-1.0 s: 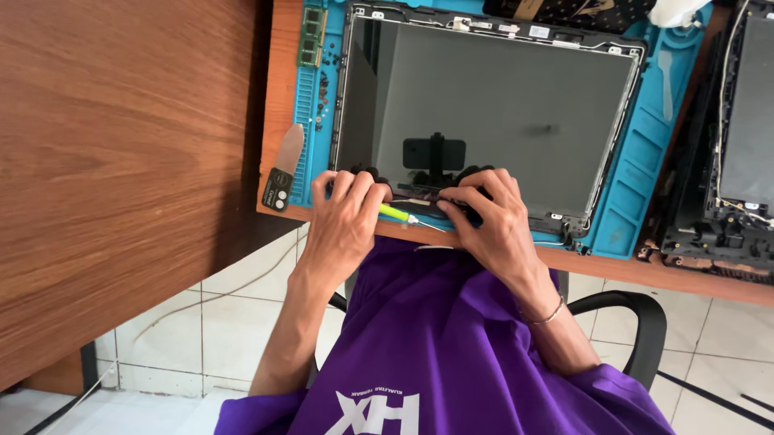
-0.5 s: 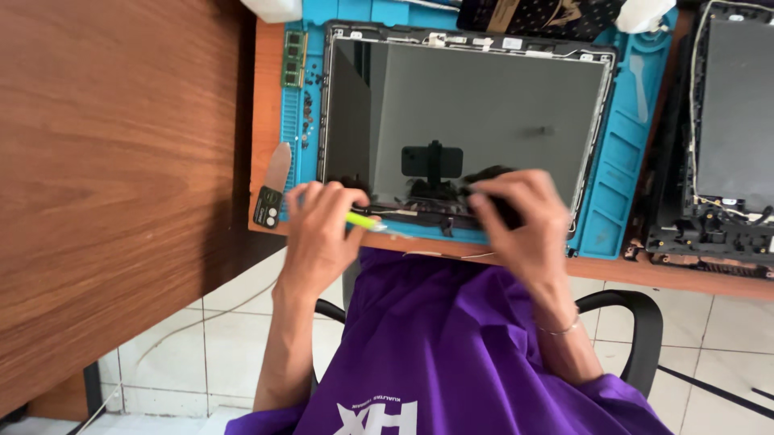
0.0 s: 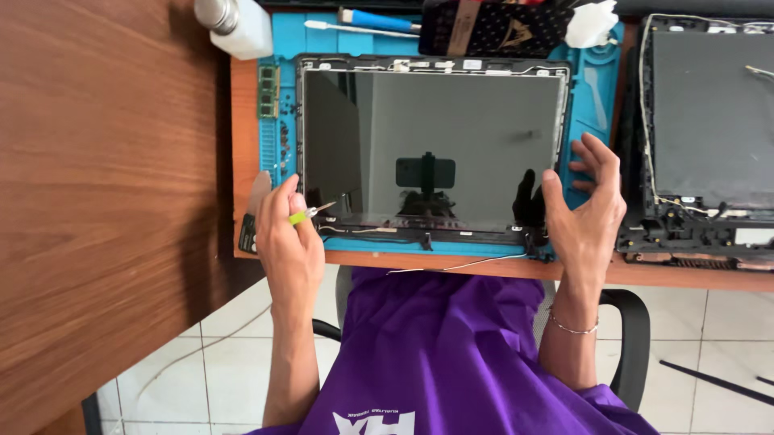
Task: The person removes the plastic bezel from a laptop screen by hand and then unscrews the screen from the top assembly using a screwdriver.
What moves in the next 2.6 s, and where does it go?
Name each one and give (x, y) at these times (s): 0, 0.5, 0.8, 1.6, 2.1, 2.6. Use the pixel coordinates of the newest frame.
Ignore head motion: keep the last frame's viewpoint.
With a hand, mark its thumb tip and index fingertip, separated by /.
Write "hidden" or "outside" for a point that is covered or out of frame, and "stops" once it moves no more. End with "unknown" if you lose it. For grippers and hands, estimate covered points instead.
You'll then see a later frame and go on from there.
small green screwdriver: (300, 217) (285, 214) (279, 209) (288, 203) (284, 212) (280, 214)
left hand: (296, 197)/(294, 178) (290, 190)/(299, 172) (285, 184)/(299, 169) (296, 178)/(301, 168) (289, 190)/(291, 170) (286, 189)/(292, 169)

